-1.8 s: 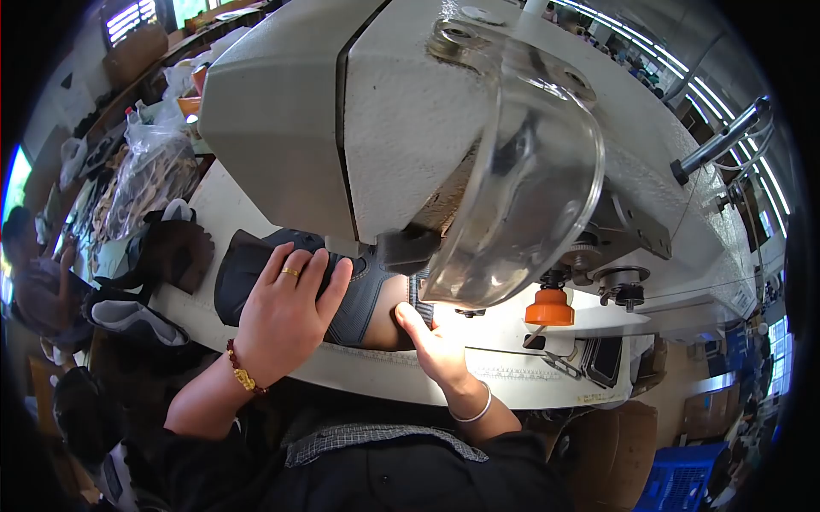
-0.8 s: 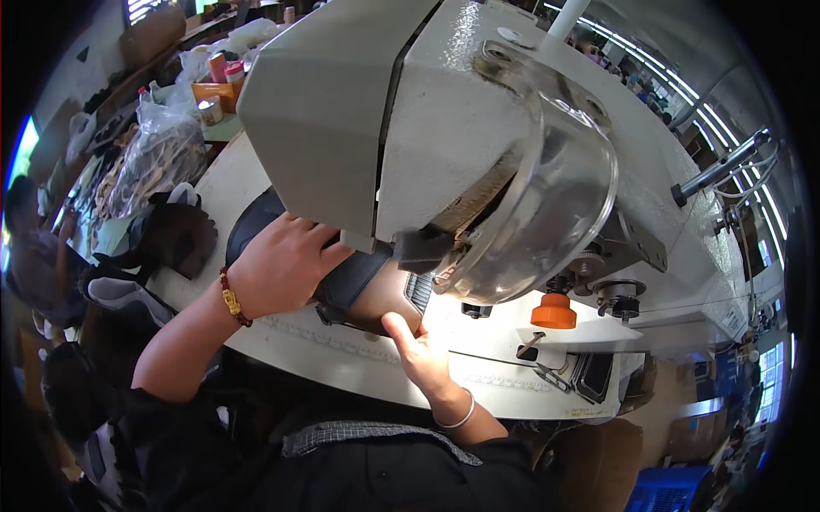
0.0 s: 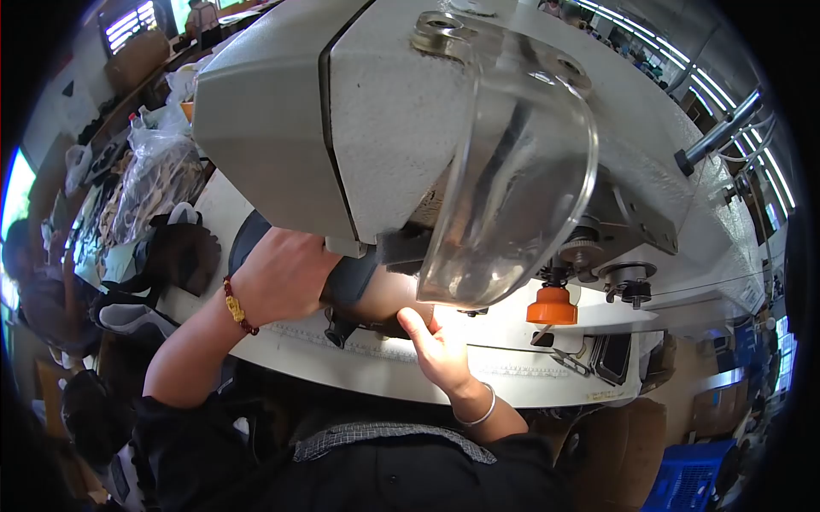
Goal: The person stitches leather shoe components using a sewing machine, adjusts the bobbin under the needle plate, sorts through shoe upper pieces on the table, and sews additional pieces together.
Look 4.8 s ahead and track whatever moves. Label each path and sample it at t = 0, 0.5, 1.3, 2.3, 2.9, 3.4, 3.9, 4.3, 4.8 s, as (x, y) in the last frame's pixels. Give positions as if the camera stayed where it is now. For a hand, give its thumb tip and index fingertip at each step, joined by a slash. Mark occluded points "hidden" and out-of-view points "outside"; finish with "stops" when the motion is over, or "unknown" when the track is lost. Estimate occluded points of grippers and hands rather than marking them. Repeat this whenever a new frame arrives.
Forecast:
brown and black leather boot upper: (348, 279) (348, 272) (353, 268) (314, 245) (308, 240) (296, 276) (303, 317) (279, 263) (311, 312)
left hand: (324, 284)/(355, 241) (328, 262)/(349, 223) (337, 230)/(359, 205) (359, 278)/(380, 257) (365, 275)/(382, 247) (387, 304)/(389, 262) (369, 288)/(382, 270) (375, 276)/(379, 261) (377, 263)/(374, 251)
right hand: (400, 313)/(395, 311) (397, 308)/(389, 303) (438, 284)/(431, 273) (424, 279)/(428, 277) (432, 272)/(431, 271) (400, 336)/(401, 318) (346, 318)/(352, 327) (364, 310)/(361, 326) (368, 299)/(367, 307)

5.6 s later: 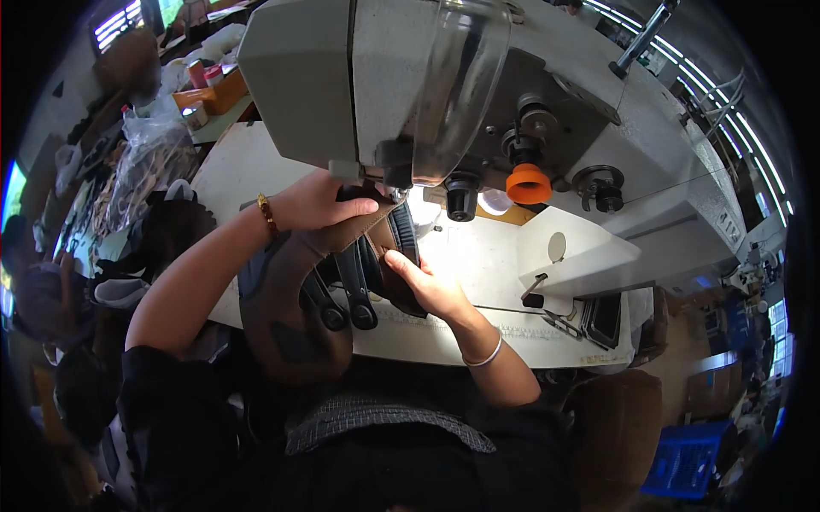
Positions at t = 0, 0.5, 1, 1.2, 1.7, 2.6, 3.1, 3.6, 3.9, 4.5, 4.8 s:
brown and black leather boot upper: (314, 262) (353, 297) (371, 296) (370, 286) (369, 280) (308, 249) (306, 239) (302, 233) (303, 233) (306, 229) (306, 224)
left hand: (372, 211)/(379, 186) (380, 215)/(382, 187) (380, 203)/(385, 195) (379, 199)/(387, 186) (371, 201)/(388, 169) (371, 259)/(376, 240) (369, 250)/(374, 227) (367, 267)/(384, 239) (366, 261)/(384, 232) (359, 265)/(382, 235) (365, 249)/(382, 224)
right hand: (388, 252)/(382, 264) (423, 245)/(437, 217) (436, 227)/(434, 222) (430, 222)/(439, 219) (434, 215)/(439, 208) (371, 297)/(365, 288) (368, 286)/(360, 283) (370, 289)/(361, 288) (368, 284)/(360, 281) (375, 276)/(367, 262) (376, 267)/(368, 254)

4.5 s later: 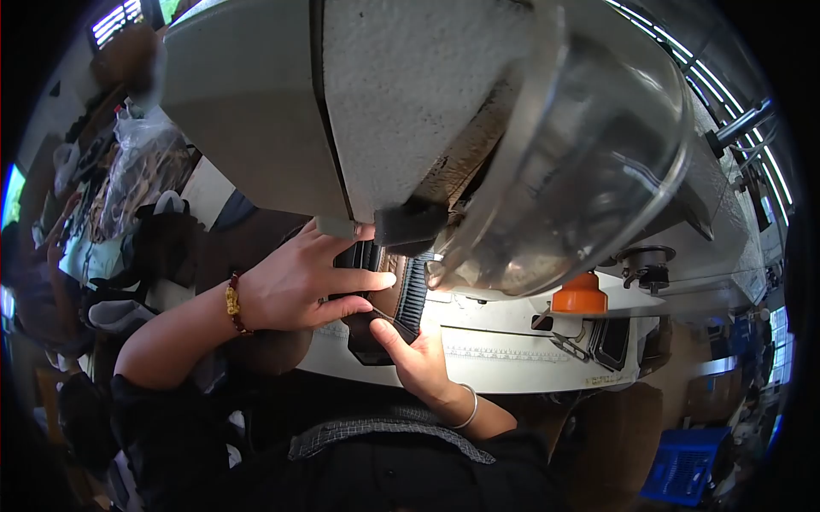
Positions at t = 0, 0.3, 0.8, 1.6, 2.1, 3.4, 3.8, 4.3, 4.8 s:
brown and black leather boot upper: (297, 269) (298, 263) (297, 264) (301, 280) (301, 272) (289, 280) (287, 274) (283, 284) (319, 312)
left hand: (358, 310)/(384, 279) (365, 292)/(384, 265) (358, 286)/(381, 261) (358, 265)/(372, 238) (347, 263)/(374, 250) (357, 236)/(370, 223) (362, 230)/(379, 191) (353, 239)/(372, 209) (352, 261)/(348, 222)
right hand: (376, 320)/(368, 302) (377, 310)/(369, 293) (387, 300)/(377, 282) (394, 270)/(390, 263) (399, 262)/(379, 264) (422, 275)/(423, 253) (433, 255)/(432, 246) (434, 253)/(430, 247) (423, 266)/(417, 251)

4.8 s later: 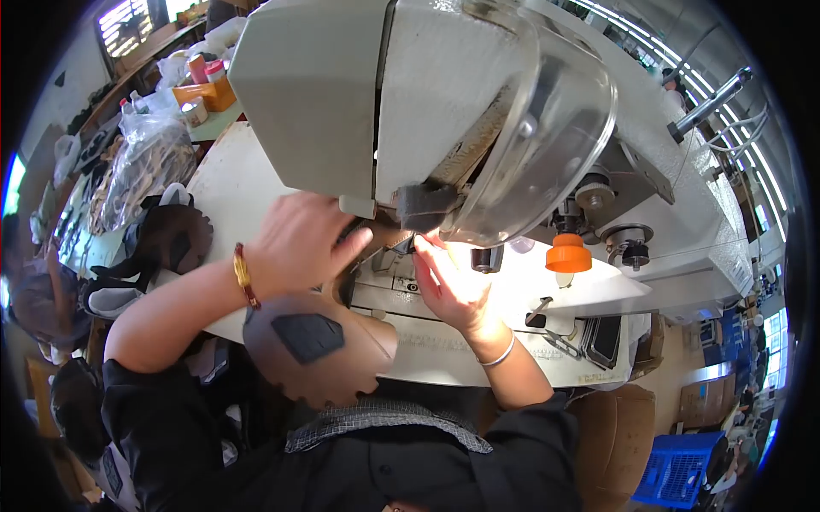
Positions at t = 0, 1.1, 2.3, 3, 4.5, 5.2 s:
brown and black leather boot upper: (327, 297) (317, 297) (377, 322) (378, 335) (437, 330) (394, 328)
left hand: (360, 249)/(357, 214) (384, 216)/(396, 202) (386, 226)/(390, 202) (388, 226)/(400, 204) (381, 215)/(378, 209) (371, 208)/(378, 191)
right hand: (426, 257)/(421, 241) (431, 248)/(423, 236) (428, 245)/(423, 237) (429, 250)/(425, 236) (439, 323)/(436, 310) (429, 320)/(423, 307)

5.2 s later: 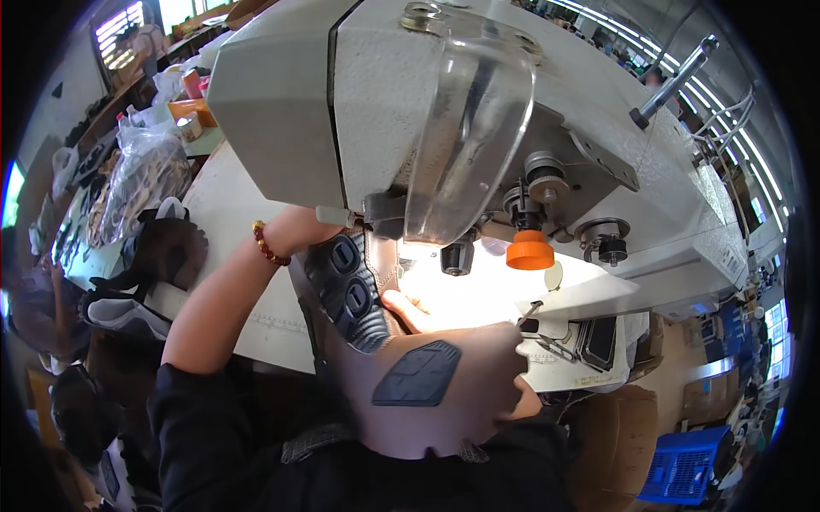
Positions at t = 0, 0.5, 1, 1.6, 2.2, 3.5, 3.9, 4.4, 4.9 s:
brown and black leather boot upper: (382, 335) (378, 329) (374, 329) (370, 321) (371, 310) (354, 291) (350, 288) (345, 286) (334, 278)
left hand: (357, 219)/(364, 201) (336, 240)/(325, 217) (337, 295)/(322, 242) (322, 281)/(318, 238) (327, 274)/(326, 240) (330, 243)/(322, 212) (337, 234)/(335, 211) (344, 231)/(346, 210) (350, 210)/(352, 192)
right hand: (414, 326)/(409, 314) (385, 314)/(376, 305) (385, 313)/(370, 292) (374, 311)/(367, 265) (377, 312)/(369, 269) (405, 295)/(379, 296) (390, 304)/(376, 283) (389, 283)/(379, 275) (382, 296)/(372, 265)

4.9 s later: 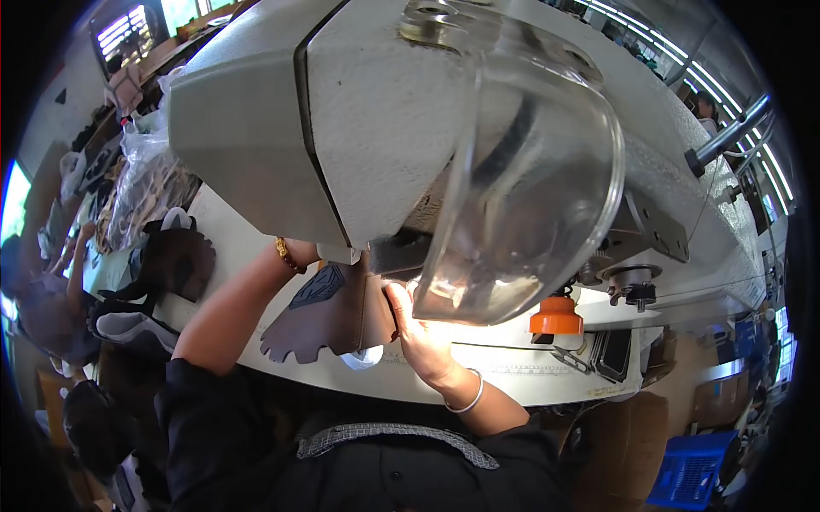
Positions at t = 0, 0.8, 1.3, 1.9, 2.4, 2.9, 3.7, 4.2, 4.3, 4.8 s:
brown and black leather boot upper: (343, 294) (325, 276) (318, 266) (318, 270) (274, 281) (247, 281) (234, 294) (236, 309) (236, 307) (251, 274)
left hand: (360, 222)/(362, 202) (346, 200)/(348, 182) (339, 199)/(341, 183) (312, 200)/(315, 185) (248, 228)/(242, 198) (221, 277)/(249, 246) (198, 270)/(183, 236) (188, 282)/(170, 249) (187, 281)/(170, 250) (256, 308)/(260, 306)
right hand: (393, 314)/(383, 283) (372, 292)/(365, 306) (371, 287)/(365, 286) (364, 287)/(363, 305) (330, 320)/(332, 327) (338, 321)/(350, 268) (268, 299)/(264, 297) (263, 299)/(261, 302) (263, 299)/(260, 302) (347, 324)/(361, 275)

